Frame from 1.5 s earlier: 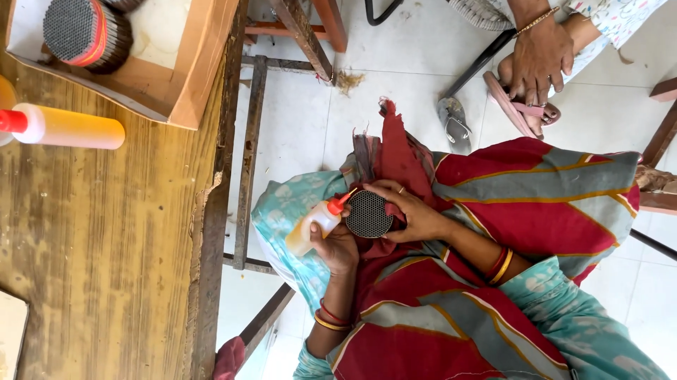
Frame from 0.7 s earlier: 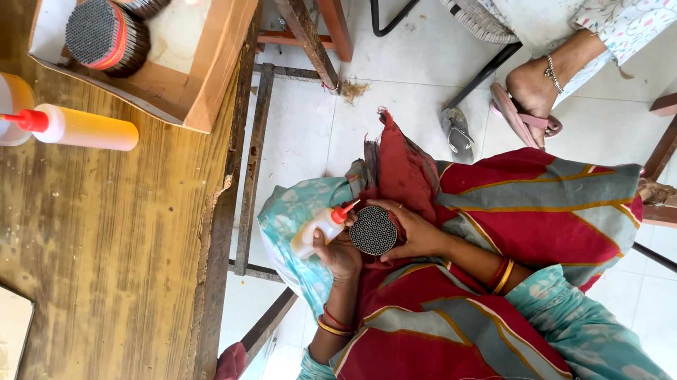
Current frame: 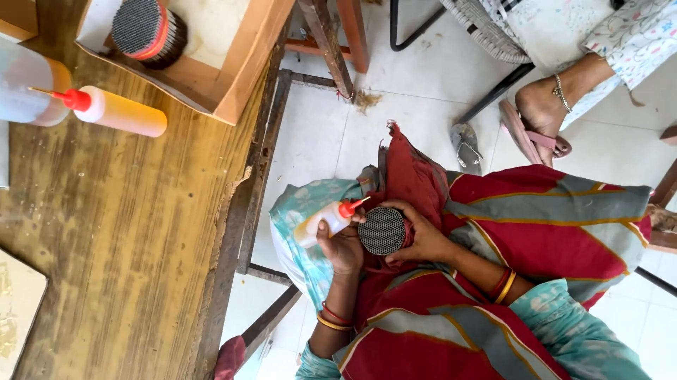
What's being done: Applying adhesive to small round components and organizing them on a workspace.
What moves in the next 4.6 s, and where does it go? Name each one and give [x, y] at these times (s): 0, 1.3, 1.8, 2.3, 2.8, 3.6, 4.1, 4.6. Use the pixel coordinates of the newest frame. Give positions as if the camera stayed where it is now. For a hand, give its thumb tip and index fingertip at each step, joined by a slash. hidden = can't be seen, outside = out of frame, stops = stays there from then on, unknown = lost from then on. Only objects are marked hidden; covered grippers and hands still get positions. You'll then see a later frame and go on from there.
small glue squeeze bottle with red nozzle: [323, 224] [332, 223] [330, 222] [127, 276] [86, 335] stops
round bundle of brush tips in metal ferrules: [383, 230] [384, 224] [384, 229] [381, 224] [362, 215] [166, 187] [184, 166] [180, 166]
left hand: [322, 221]/[348, 206] [326, 226]/[347, 206] [324, 225]/[348, 205] [147, 270]/[153, 233] [140, 265]/[168, 202] [205, 181]/[136, 162] [205, 161]/[147, 134] [199, 157]/[145, 130]
right hand: [389, 262]/[381, 205] [387, 256]/[384, 199] [390, 259]/[380, 203] [387, 254]/[379, 200] [370, 244]/[362, 187] [361, 237]/[351, 212] [360, 244]/[349, 224] [362, 240]/[349, 220]

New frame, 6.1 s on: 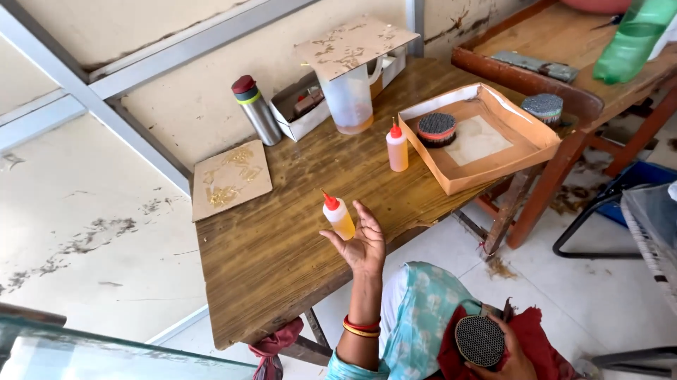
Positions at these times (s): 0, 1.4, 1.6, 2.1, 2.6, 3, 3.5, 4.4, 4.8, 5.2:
small glue squeeze bottle with red nozzle: [338, 217] [465, 310] [464, 301] [473, 314] [469, 327] [486, 354] [498, 367] [502, 373] stops
round bundle of brush tips in metal ferrules: [479, 340] [493, 349] [489, 350] [494, 341] [491, 349] stops
left hand: [319, 231]/[349, 202] [443, 323]/[449, 313] [442, 314]/[447, 303] [449, 329]/[453, 317] [442, 345]/[454, 333] outside/[465, 351] outside/[476, 357] outside/[479, 360] stops
right hand: [467, 360]/[487, 313] outside/[507, 329] outside/[501, 328] [481, 367]/[508, 321] [486, 377]/[498, 324] [490, 379]/[500, 326] stops

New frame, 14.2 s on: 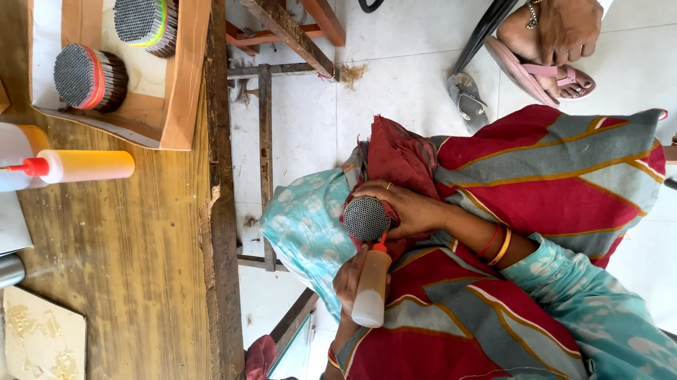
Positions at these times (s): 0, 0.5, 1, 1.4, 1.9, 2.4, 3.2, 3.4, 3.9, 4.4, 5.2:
small glue squeeze bottle with red nozzle: [371, 286] [373, 286] [374, 284] [374, 285] [376, 283] [340, 275] [365, 274] [369, 273] [370, 273] [368, 275] [366, 278]
left hand: [391, 268]/[361, 245] [391, 269]/[363, 246] [392, 268]/[363, 245] [394, 269]/[364, 244] [395, 266]/[366, 242] [357, 266]/[343, 242] [383, 256]/[355, 235] stops

